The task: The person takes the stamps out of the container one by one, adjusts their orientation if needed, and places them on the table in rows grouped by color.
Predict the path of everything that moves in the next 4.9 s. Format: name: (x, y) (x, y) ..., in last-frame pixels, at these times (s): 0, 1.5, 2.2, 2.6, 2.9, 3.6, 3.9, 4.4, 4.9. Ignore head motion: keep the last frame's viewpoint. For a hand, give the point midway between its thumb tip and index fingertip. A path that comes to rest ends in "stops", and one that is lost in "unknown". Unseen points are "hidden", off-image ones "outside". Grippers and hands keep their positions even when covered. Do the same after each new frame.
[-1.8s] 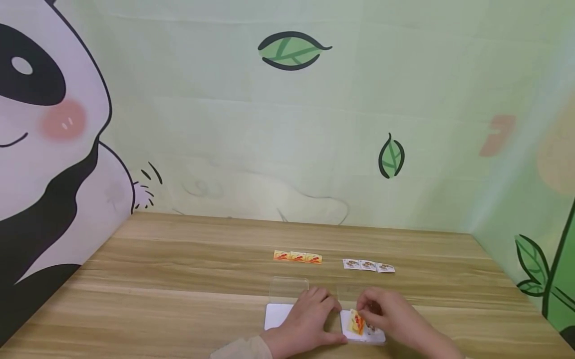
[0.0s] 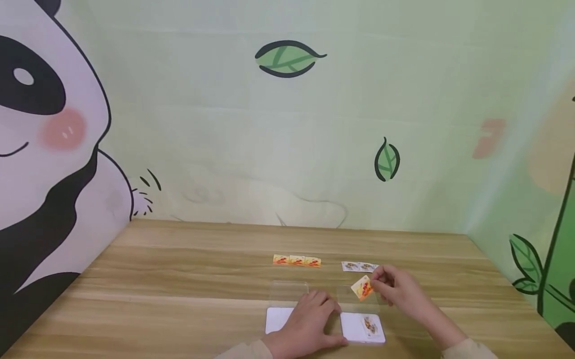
yellow and red stamp: (363, 288) (337, 260) (333, 261) (330, 261) (329, 263) stops
right hand: (360, 274) (339, 252) (334, 254) stops

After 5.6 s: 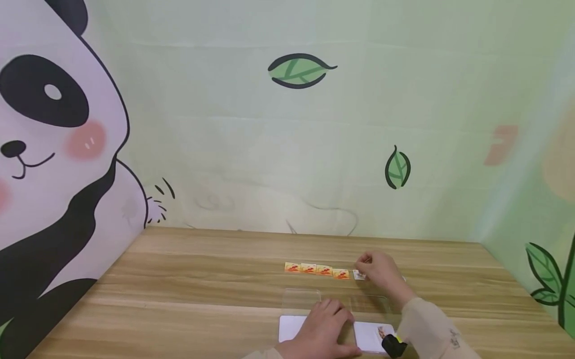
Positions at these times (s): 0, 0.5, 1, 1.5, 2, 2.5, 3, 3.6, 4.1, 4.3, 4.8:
right hand: (348, 259) (354, 259) (358, 263) (362, 270) (365, 278) (367, 289) (370, 299) (371, 309) (370, 318) stops

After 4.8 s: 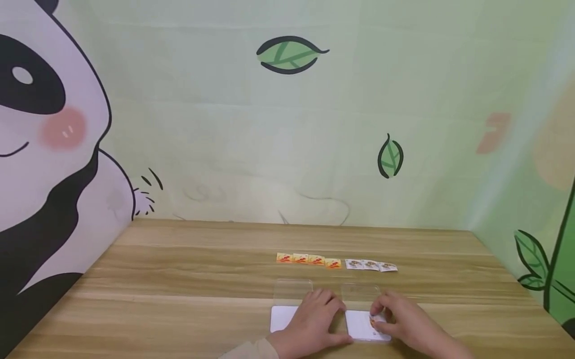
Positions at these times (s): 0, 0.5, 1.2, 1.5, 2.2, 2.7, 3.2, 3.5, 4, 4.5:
white stamp with brown picture: (376, 324) (376, 324) (377, 324) (377, 324) (378, 323) (380, 321) (381, 319) (384, 312) (387, 307) (391, 301)
right hand: (360, 311) (361, 308) (365, 305) (365, 305) (367, 303) (369, 300) (371, 296) (374, 291) (378, 287) (381, 281)

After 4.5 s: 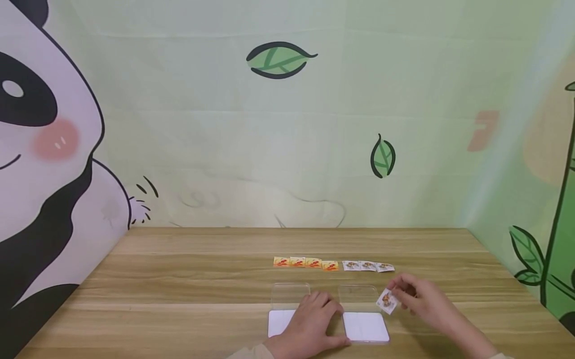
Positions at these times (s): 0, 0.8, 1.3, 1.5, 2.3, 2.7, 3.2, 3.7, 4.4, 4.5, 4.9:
white stamp with brown picture: (388, 301) (395, 291) (397, 280) (397, 274) (400, 261) (403, 261) (406, 264) (403, 265) stops
right hand: (377, 282) (385, 273) (389, 263) (390, 259) (395, 250) (399, 251) (403, 253) (401, 256) stops

